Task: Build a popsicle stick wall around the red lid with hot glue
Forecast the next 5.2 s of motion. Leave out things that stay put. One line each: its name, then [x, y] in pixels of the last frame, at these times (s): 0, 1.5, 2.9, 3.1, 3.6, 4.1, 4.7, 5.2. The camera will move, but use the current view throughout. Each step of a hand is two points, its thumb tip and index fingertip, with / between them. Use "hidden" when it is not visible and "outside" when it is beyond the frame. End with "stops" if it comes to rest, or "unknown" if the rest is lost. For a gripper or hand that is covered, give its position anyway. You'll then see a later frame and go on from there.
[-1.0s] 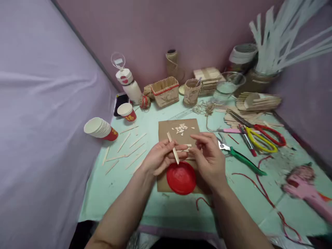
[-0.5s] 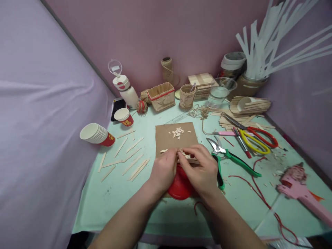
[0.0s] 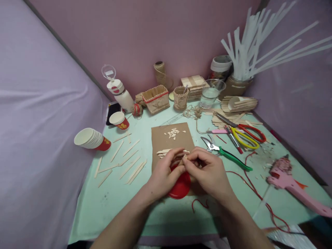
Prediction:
green-handled pruning shears: [218, 151] [225, 161] [213, 185] [214, 186] [215, 191] [216, 195] [220, 207] [238, 232]
wooden popsicle stick: [183, 159] [183, 162] [188, 166] [189, 168] hidden hidden hidden [203, 206]
left hand: [185, 166]/[186, 151] [185, 161]/[188, 164] [190, 168]/[192, 175] [190, 170]/[194, 178] [189, 171]/[199, 175] [188, 175]/[200, 180] [199, 185]/[205, 194] [223, 210]/[216, 214]
right hand: [184, 158]/[186, 166] [229, 182]/[220, 156] [219, 211]/[206, 171] [227, 213]/[210, 171] [227, 219]/[210, 175] [229, 229]/[207, 180] [237, 246]/[207, 192] outside/[220, 218]

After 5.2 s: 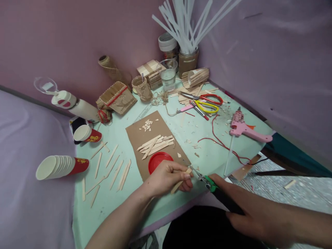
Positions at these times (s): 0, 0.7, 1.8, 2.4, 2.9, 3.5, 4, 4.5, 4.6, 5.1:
green-handled pruning shears: [212, 185] [208, 154] [181, 113] [188, 123] [193, 130] stops
wooden popsicle stick: [182, 179] [177, 166] [145, 142] hidden hidden [136, 145] [143, 149] [146, 150] [146, 151] [142, 149]
wooden popsicle stick: [98, 165] [98, 165] [98, 165] [98, 165] [99, 165] [147, 134] [148, 140] [142, 145] [146, 144] [144, 147]
left hand: [195, 175]/[194, 180] [185, 161]/[187, 164] [143, 144]/[146, 142] [93, 167]/[95, 168] [97, 172]/[99, 171] [144, 145]/[144, 142] [141, 143]/[143, 138] [144, 143]/[147, 141] [145, 143]/[148, 141] [140, 144]/[144, 137]
right hand: [228, 215]/[198, 181] [211, 175]/[202, 161] [171, 124]/[170, 115] unknown

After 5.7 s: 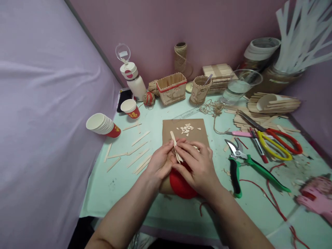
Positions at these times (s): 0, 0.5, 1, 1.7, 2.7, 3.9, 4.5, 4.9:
wooden popsicle stick: [176, 151] [173, 145] [171, 145] [169, 146] [169, 143] [192, 154] [194, 157] [191, 155]
wooden popsicle stick: [176, 146] [172, 144] [170, 145] [168, 145] [169, 142] [193, 153] [195, 157] [192, 154]
left hand: [173, 140]/[180, 137] [170, 140]/[174, 135] [169, 140]/[173, 136] [168, 139]/[170, 137] [167, 137]/[169, 133] [192, 157]/[196, 150] [198, 157]/[194, 166] [194, 152]/[194, 156]
right hand: [176, 161]/[175, 147] [181, 157]/[177, 151] [179, 159]/[173, 153] [179, 159]/[172, 157] [180, 158]/[177, 159] [200, 148]/[196, 153] [227, 148]/[220, 150] [272, 139]/[278, 133]

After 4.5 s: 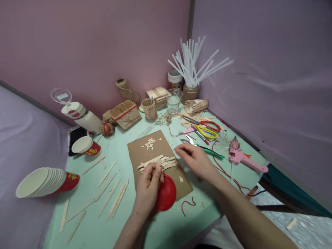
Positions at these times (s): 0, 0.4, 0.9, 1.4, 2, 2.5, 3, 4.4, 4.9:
scissors with red and yellow handles: [203, 127] [202, 126] [202, 127] [202, 141] [168, 177] [164, 175] [162, 175] hidden [163, 172]
wooden popsicle stick: [158, 168] [155, 167] [152, 168] [147, 171] [143, 176] [144, 172] [145, 175] [145, 179] [144, 178]
wooden popsicle stick: [158, 167] [155, 166] [152, 167] [147, 170] [143, 175] [144, 172] [145, 174] [145, 178] [144, 178]
left hand: [160, 166]/[162, 175] [156, 164]/[159, 167] [153, 162]/[157, 166] [149, 161]/[150, 162] [145, 160]/[146, 162] [146, 159]/[147, 162] [147, 159]/[148, 163] [150, 161]/[150, 166] [150, 161]/[150, 167]
right hand: [177, 149]/[175, 152] [203, 130]/[206, 125] [204, 131]/[207, 130] [199, 148]/[200, 145] [159, 189]/[161, 172] [157, 185]/[160, 176] [153, 175]/[159, 180] unknown

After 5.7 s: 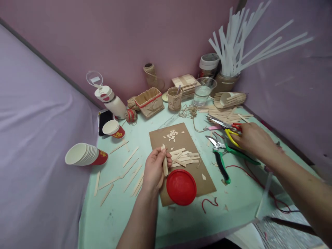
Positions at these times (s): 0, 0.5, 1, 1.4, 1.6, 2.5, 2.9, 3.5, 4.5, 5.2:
wooden popsicle stick: [165, 161] [171, 163] [179, 172] [167, 158] [163, 156] [160, 155] [162, 155] [177, 179] [182, 179] [163, 154]
wooden popsicle stick: [165, 160] [171, 162] [180, 172] [167, 157] [163, 155] [160, 154] [167, 146] [179, 163] [182, 174] [162, 153]
left hand: [168, 148]/[167, 151] [175, 151]/[175, 151] [187, 157]/[187, 164] [162, 149]/[164, 149] [156, 148]/[159, 146] [155, 148]/[155, 146] [156, 148]/[157, 145] [181, 164]/[188, 164] [183, 162]/[188, 162] [157, 147]/[159, 146]
right hand: [228, 131]/[237, 132] [200, 143]/[197, 137] [181, 152]/[175, 153] [178, 159]/[174, 157] [175, 164]/[168, 160] [175, 164]/[170, 162] [181, 154]/[178, 155] [192, 153]/[192, 152] [184, 154]/[182, 152] [177, 162]/[169, 162]

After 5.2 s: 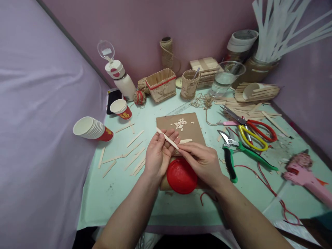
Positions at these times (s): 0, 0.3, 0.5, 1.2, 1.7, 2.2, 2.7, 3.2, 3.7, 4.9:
green-handled pruning shears: [233, 145] [233, 145] [233, 145] [233, 145] [233, 145] [233, 145] [233, 145] [233, 145] [233, 145] [235, 171]
wooden popsicle stick: [168, 139] [169, 139] [170, 139] [174, 142] [169, 139] [168, 139] [168, 140] [178, 148] [177, 152] [190, 170]
wooden popsicle stick: [168, 138] [168, 138] [170, 139] [173, 141] [169, 138] [168, 138] [168, 139] [179, 148] [178, 152] [191, 169]
left hand: [163, 132]/[165, 131] [169, 134]/[166, 132] [169, 135]/[166, 132] [170, 136]/[169, 133] [171, 135]/[164, 133] [170, 135]/[164, 133] [174, 137]/[167, 135] [176, 140]/[181, 137] [179, 143]/[181, 142] [201, 160]/[202, 163]
right hand: [182, 150]/[174, 148] [182, 148]/[176, 147] [182, 148]/[177, 146] [185, 145]/[182, 144] [182, 146]/[179, 146] [180, 150]/[178, 147] [181, 150]/[180, 154] [184, 161]/[183, 165] [190, 166]/[190, 155] [247, 201]/[218, 174]

